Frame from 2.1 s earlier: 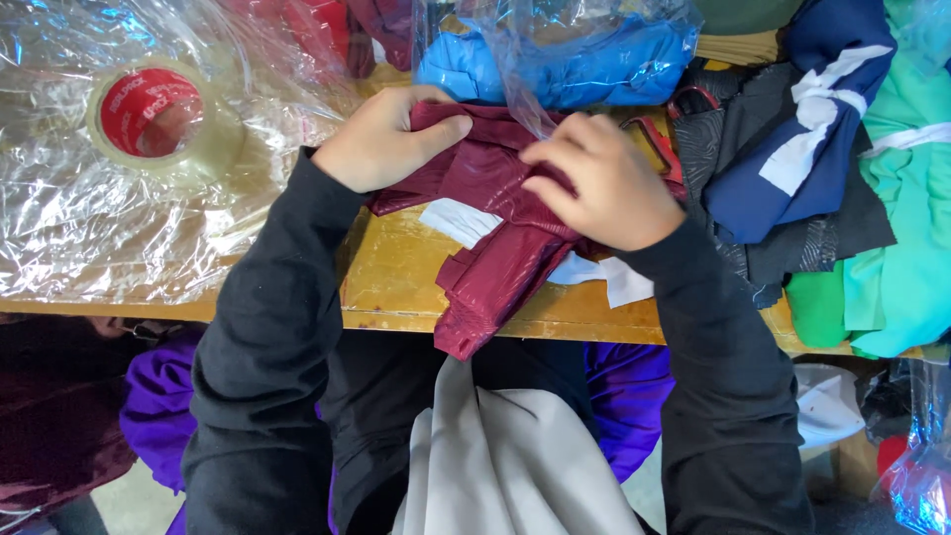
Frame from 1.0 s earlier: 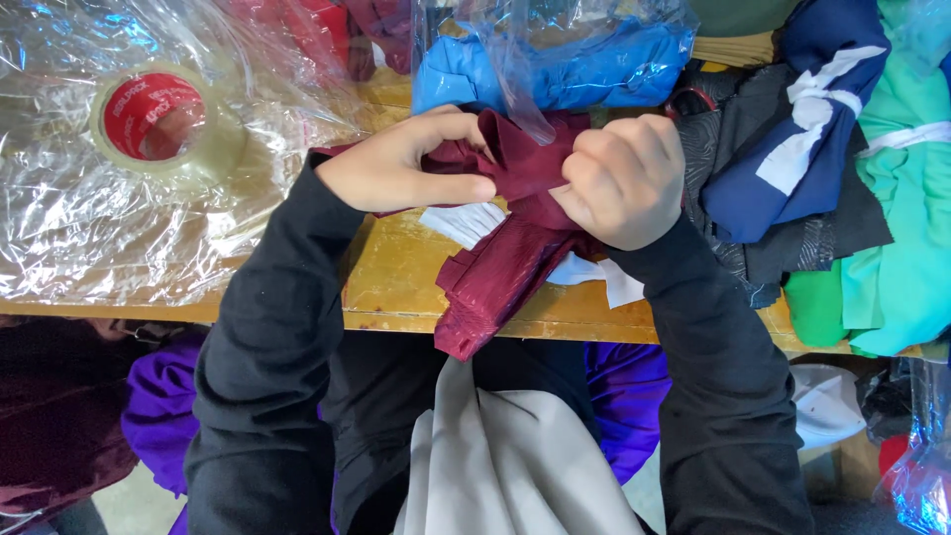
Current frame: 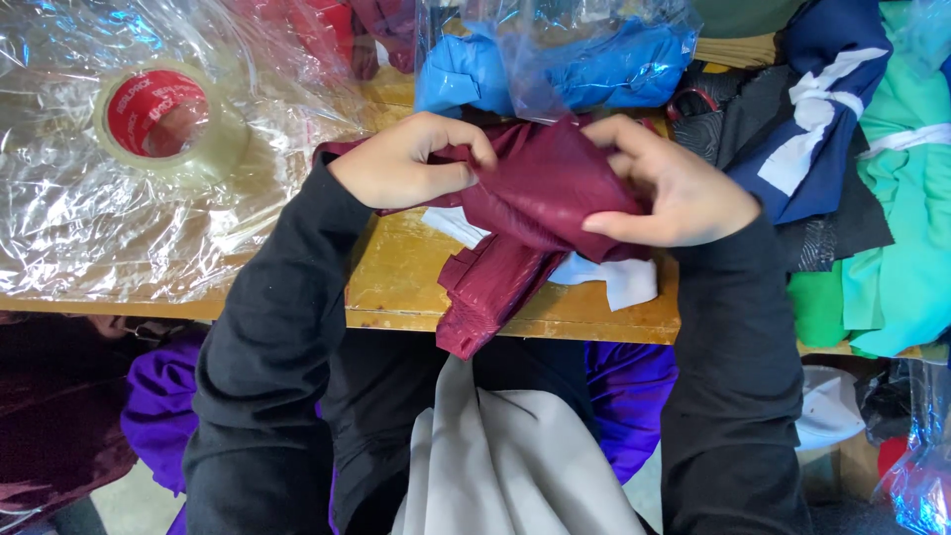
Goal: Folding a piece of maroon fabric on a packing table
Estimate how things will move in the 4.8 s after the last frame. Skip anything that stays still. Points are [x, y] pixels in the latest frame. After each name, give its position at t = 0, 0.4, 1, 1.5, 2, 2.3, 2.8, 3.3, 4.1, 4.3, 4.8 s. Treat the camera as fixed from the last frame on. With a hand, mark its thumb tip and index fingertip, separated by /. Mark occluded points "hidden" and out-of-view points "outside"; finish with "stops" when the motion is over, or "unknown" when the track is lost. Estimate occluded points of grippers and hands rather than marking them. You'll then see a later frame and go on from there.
maroon fabric: [528, 181] [523, 177] [517, 201] [525, 230] [517, 217] [516, 211] [525, 203] [517, 227] [522, 213] stops
left hand: [476, 173]/[494, 178] [456, 153]/[485, 163] [444, 154]/[479, 166] [436, 148]/[479, 139] [442, 155]/[480, 145] [441, 146]/[472, 122] [428, 133]/[467, 100] [510, 216]/[535, 185] [479, 168]/[484, 112] [475, 154]/[461, 149] [478, 144]/[462, 151]
right hand: [586, 231]/[569, 150] [614, 235]/[590, 233] [586, 250]/[589, 242] [624, 294]/[614, 313] [603, 258]/[600, 251] [587, 257]/[580, 217] [675, 174]/[709, 169] [541, 216]/[584, 234] [629, 223]/[618, 205] [631, 237]/[621, 198] [629, 318]/[608, 303]

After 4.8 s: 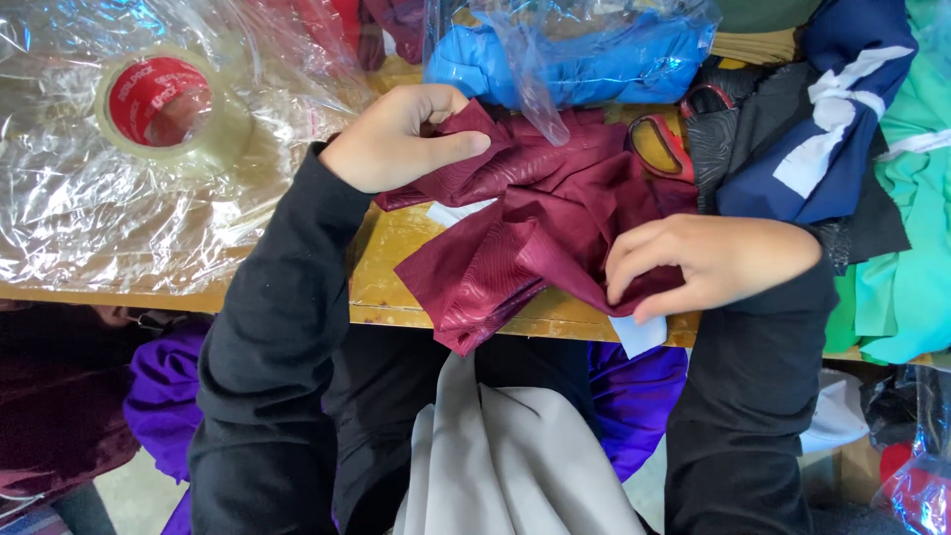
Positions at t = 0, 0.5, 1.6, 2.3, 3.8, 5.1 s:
maroon fabric: [532, 215] [526, 224] [519, 218] [513, 213] [490, 226] [503, 198]
left hand: [485, 140]/[469, 146] [487, 146]/[474, 151] [489, 151]/[479, 153] [489, 157]/[476, 161] [480, 187]/[490, 180] [371, 171]/[374, 168]
right hand: [635, 320]/[614, 305] [583, 330]/[557, 320] [576, 303]/[554, 278] [495, 307]/[497, 274] [500, 200]/[517, 180] [628, 191]/[631, 181]

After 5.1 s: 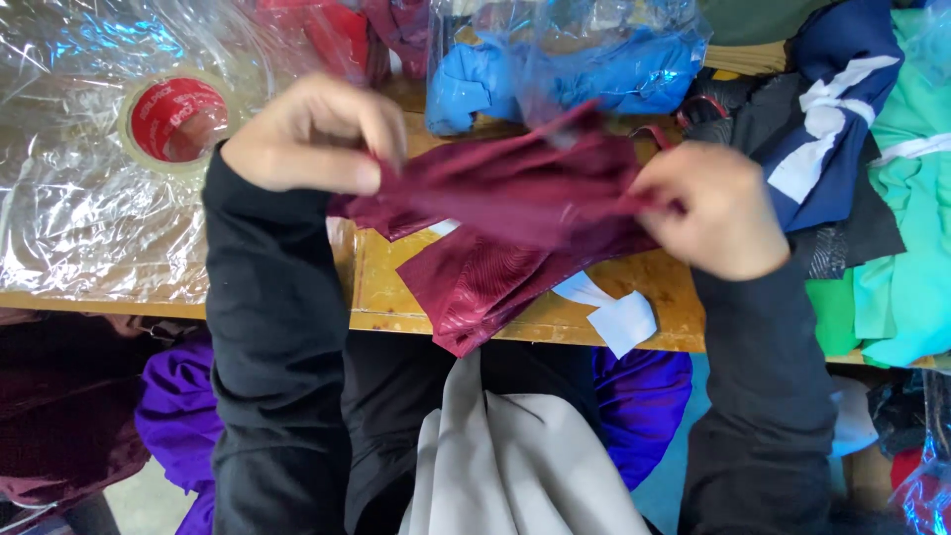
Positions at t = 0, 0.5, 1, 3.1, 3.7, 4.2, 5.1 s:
maroon fabric: [508, 205] [503, 228] [491, 233] [573, 146] [533, 149] [508, 126] [486, 189]
left hand: [383, 181]/[386, 178] [404, 275]/[412, 276] [406, 282]/[414, 282] outside [312, 27]/[309, 41] [234, 127]/[288, 155] [283, 104]/[279, 89]
right hand: [629, 198]/[632, 188] [575, 193]/[565, 196] [513, 191]/[513, 195] outside/[917, 88] [788, 61]/[777, 52] [813, 191]/[858, 158] [693, 121]/[654, 102]

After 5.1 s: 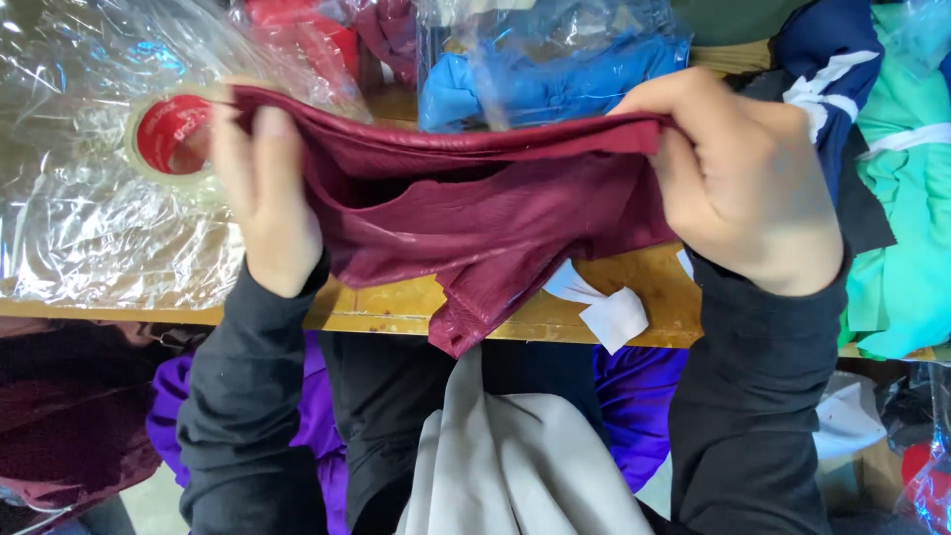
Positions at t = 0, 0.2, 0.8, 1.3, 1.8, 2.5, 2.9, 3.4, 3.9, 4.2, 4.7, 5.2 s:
maroon fabric: [468, 193] [473, 216] [483, 204] [487, 203] [494, 201] [463, 209] [493, 211] [514, 161] [506, 193] [502, 189] [501, 199] [516, 173]
left hand: [273, 118]/[269, 104] [317, 157]/[328, 166] [381, 147]/[357, 161] [376, 150]/[368, 135] [374, 164]/[365, 134] [314, 196]/[272, 154] [421, 271]/[396, 196] [346, 124]/[363, 106] [407, 235]/[424, 175] [396, 210]/[415, 169] [406, 265]/[430, 197] [367, 172]/[351, 131]
right hand: [664, 121]/[625, 104] [638, 155]/[603, 152] [579, 132]/[580, 125] [589, 140]/[581, 125] [593, 130]/[589, 126] [546, 251]/[538, 228] [579, 252]/[596, 257] [680, 86]/[635, 81] [616, 195]/[631, 98] [627, 157]/[675, 123] [607, 220]/[618, 215] [687, 165]/[715, 123]

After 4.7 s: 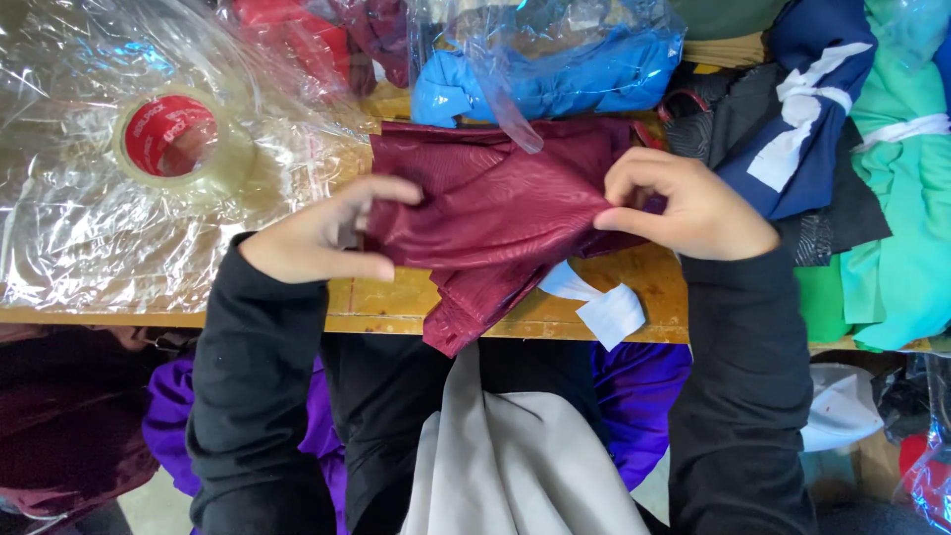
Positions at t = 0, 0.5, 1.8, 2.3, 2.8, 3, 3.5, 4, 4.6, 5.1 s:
maroon fabric: [493, 196] [506, 170] [508, 167] [499, 207] [498, 208] [496, 207] [490, 208] [492, 202] [501, 161] [490, 193]
left hand: [397, 265]/[421, 195] [354, 171]/[337, 129] [334, 46]/[362, 20] [384, 229]/[398, 224] [384, 251]/[396, 233] [387, 254]/[396, 234] [422, 293]/[410, 245] [410, 238]/[404, 238] [375, 169]/[366, 200] [417, 275]/[412, 257]
right hand: [601, 217]/[611, 212] [680, 160]/[708, 117] [699, 98]/[682, 89] [610, 225]/[627, 226] [610, 221]/[620, 227] [588, 276]/[604, 260] [597, 267]/[607, 252] [597, 218]/[602, 220] [664, 135]/[658, 144] [582, 260]/[579, 229]

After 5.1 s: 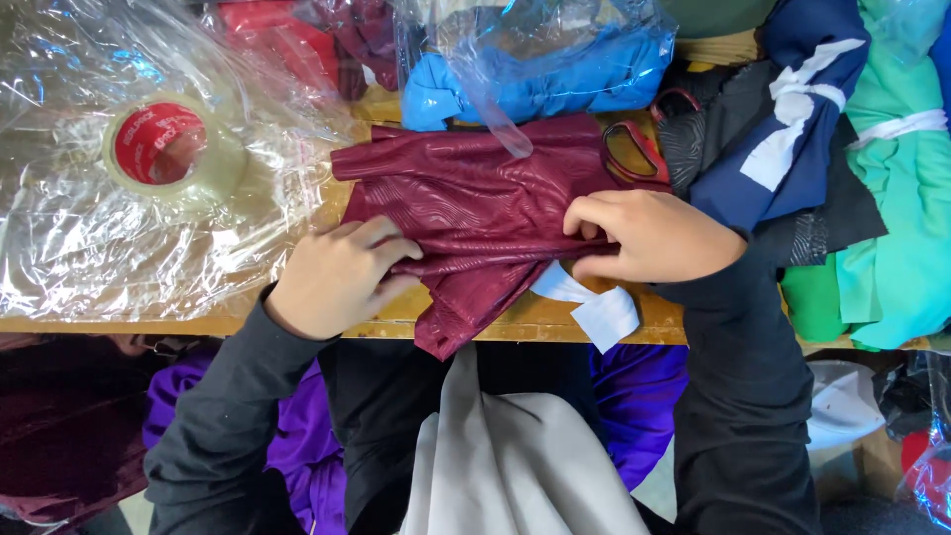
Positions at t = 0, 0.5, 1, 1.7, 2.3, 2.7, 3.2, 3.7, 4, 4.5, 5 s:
maroon fabric: [483, 196] [502, 150] [524, 171] [494, 225] [493, 217] [497, 216] [507, 210] [495, 213] stops
left hand: [411, 279]/[405, 261] [377, 178]/[344, 176] [381, 134]/[358, 128] [409, 204]/[398, 183] [534, 233]/[529, 208] [531, 205]/[542, 180] [529, 173]/[528, 188] [548, 201]/[544, 195] [554, 235]/[556, 240] [567, 235]/[558, 234] [572, 228]/[560, 231]
right hand: [576, 262]/[573, 231] [651, 125]/[644, 111] [731, 84]/[728, 87] [588, 171]/[593, 159] [597, 157]/[599, 165] [598, 144]/[591, 151] [605, 142]/[591, 139] [597, 145]/[586, 143] [598, 148]/[587, 144] [600, 144]/[588, 137] [594, 148]/[585, 145]

